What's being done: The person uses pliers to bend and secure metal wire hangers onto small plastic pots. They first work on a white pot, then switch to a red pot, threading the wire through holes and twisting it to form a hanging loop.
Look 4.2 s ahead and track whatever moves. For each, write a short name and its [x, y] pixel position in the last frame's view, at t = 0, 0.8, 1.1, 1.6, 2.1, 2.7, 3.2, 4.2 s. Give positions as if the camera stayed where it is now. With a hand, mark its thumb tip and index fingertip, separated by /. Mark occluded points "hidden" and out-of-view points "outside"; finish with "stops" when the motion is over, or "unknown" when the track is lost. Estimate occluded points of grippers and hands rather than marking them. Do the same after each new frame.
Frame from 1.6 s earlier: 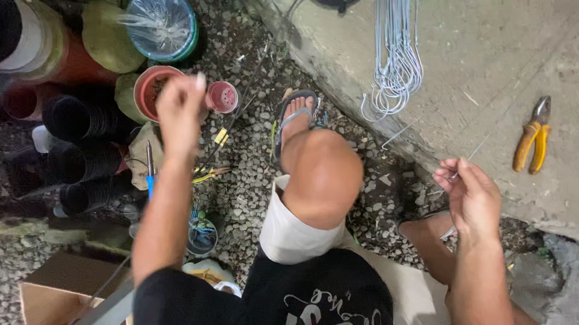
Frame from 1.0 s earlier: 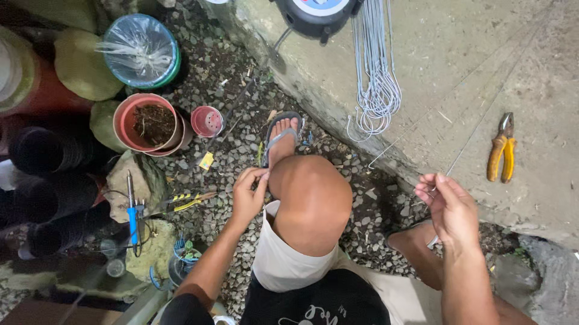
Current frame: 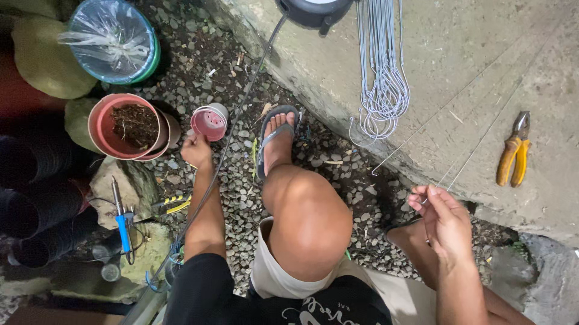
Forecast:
small red plastic pot: [208, 124] [207, 128] [210, 130] [203, 114] [210, 154] [215, 185] [218, 262] [461, 296]
three-strand wire hanger: [496, 118] [498, 119] [496, 119] [494, 122] [458, 134] [480, 140] [448, 167] [488, 201]
left hand: [196, 118]/[198, 118] [194, 123]/[190, 122] [192, 121]/[190, 121] [189, 113]/[182, 106] [220, 157]/[213, 152] [193, 175]/[203, 184] [210, 249]/[206, 254] [415, 266]/[420, 263]
right hand: [433, 191]/[422, 190] [430, 190]/[418, 189] [430, 190]/[417, 188] [429, 189]/[415, 188] [422, 186]/[410, 185] [426, 187]/[416, 188] [423, 189]/[412, 186] [455, 251]/[446, 246]

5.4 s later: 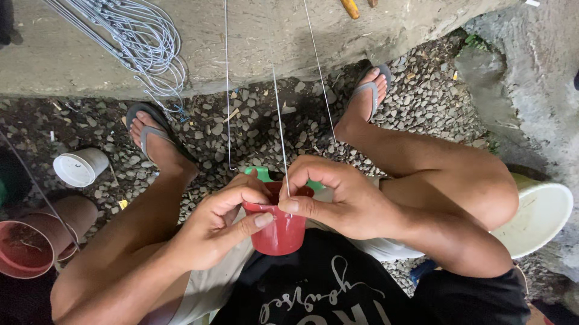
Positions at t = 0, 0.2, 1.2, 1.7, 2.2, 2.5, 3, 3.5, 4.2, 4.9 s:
small red plastic pot: [278, 224] [280, 223] [278, 212] [275, 215] [267, 215] [270, 217] [266, 219] [267, 223] [267, 226] [269, 228]
three-strand wire hanger: [275, 86] [274, 85] [265, 99] [264, 94] [264, 94] [262, 95] [257, 100] [261, 104] [263, 105] [246, 106]
yellow-handled pliers: [356, 6] [356, 6] hidden hidden [383, 18] [323, 92] [312, 182] [310, 199] [313, 203] [310, 199]
left hand: [266, 220]/[269, 216] [267, 222]/[270, 218] [276, 217]/[273, 212] [273, 215]/[266, 214] [270, 216]/[273, 203] [270, 214]/[274, 197] [265, 218]/[265, 200] [267, 223]/[268, 205] [267, 222]/[271, 211] [259, 206]/[260, 207]
right hand: [287, 209]/[289, 203] [284, 208]/[290, 201] [315, 90]/[328, 85] unknown

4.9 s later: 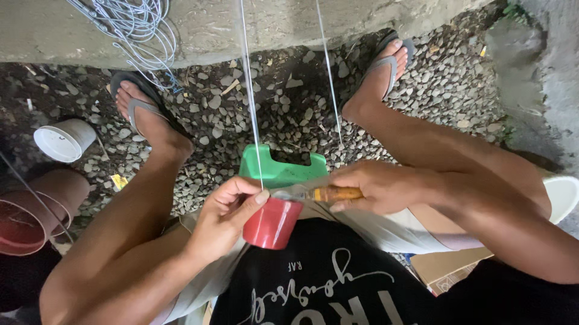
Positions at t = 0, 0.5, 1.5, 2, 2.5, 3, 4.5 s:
small red plastic pot: [272, 220] [274, 214] [276, 214] [281, 212] [281, 207] [281, 203] [282, 208]
three-strand wire hanger: [250, 81] [262, 83] [280, 84] [287, 89] [290, 87] [290, 89] [291, 82]
yellow-handled pliers: [319, 194] [322, 193] [319, 193] [328, 194] [332, 192] [329, 193] [327, 193]
left hand: [262, 197]/[263, 197] [271, 199]/[272, 195] [272, 198]/[271, 196] [279, 215]/[278, 198] stops
right hand: [335, 213]/[323, 194] [336, 212]/[339, 199] [330, 211]/[320, 191] [345, 213]/[338, 198] [350, 212]/[330, 193] [344, 210]/[326, 193] [343, 209]/[335, 198]

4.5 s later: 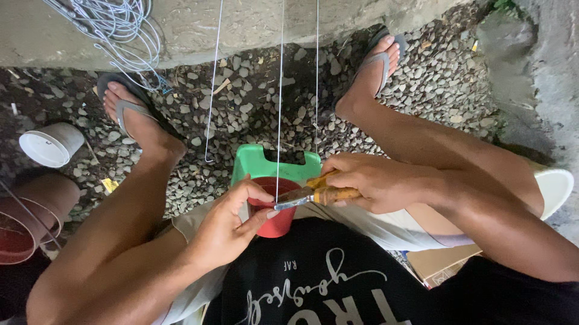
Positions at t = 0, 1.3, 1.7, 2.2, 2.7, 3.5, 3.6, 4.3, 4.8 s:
left hand: [271, 214]/[267, 200] [269, 213]/[262, 197] [271, 211]/[263, 196] [271, 211]/[263, 195] [272, 212]/[263, 198] [269, 212]/[262, 197] [270, 212]/[262, 197] [272, 215]/[265, 198] [270, 211]/[274, 188]

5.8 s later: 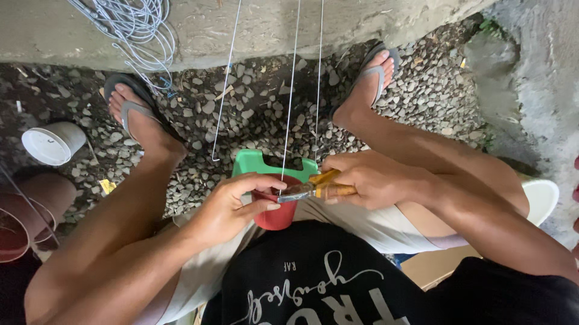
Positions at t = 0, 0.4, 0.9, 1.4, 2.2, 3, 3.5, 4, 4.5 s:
small red plastic pot: [276, 204] [274, 203] [275, 203] [274, 204] [271, 194] [255, 183] [255, 154] [266, 190] [269, 194]
three-strand wire hanger: [293, 79] [294, 78] [292, 78] [292, 77] outside outside outside [271, 25] [269, 58]
yellow-handled pliers: [320, 187] [319, 189] [320, 188] [319, 188] outside outside stops
left hand: [271, 205]/[283, 186] [270, 203]/[281, 185] [271, 203]/[280, 185] [273, 204]/[280, 183] [271, 178]/[273, 173] [253, 156]/[250, 158] [215, 116]/[225, 121] [232, 143]/[246, 152] [231, 152]/[243, 161]
right hand: [331, 205]/[327, 183] [328, 204]/[323, 188] [328, 202]/[329, 185] [329, 202]/[323, 189] outside [306, 119]/[301, 115] [330, 87]/[311, 73] [303, 143]/[293, 139] [300, 162]/[298, 159]

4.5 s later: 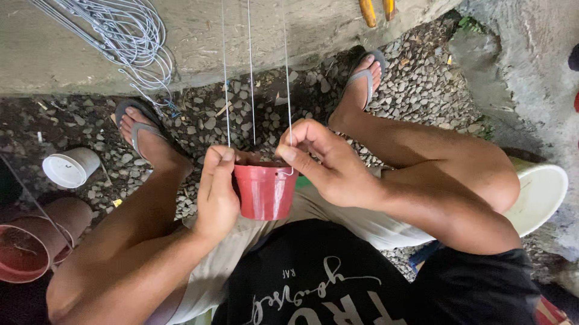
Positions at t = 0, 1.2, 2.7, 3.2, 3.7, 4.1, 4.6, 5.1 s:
small red plastic pot: [266, 190] [262, 184] [278, 186] [263, 192] [258, 185] [266, 185] [263, 189] [261, 192]
three-strand wire hanger: [252, 63] [249, 64] [249, 50] [252, 33] [247, 12] [256, 63] [252, 55] [250, 79]
left hand: [227, 154]/[239, 162] [226, 154]/[234, 157] [264, 182]/[261, 159] [268, 179]/[249, 177] [258, 174]/[248, 171] [269, 181]/[256, 177] [265, 182]/[254, 181] [259, 194]/[260, 179]
right hand: [288, 153]/[286, 151] [274, 168]/[280, 161] [272, 168]/[281, 163] [265, 107]/[266, 101] [298, 104]/[298, 104] [285, 139]/[284, 129] [341, 17]/outside unknown

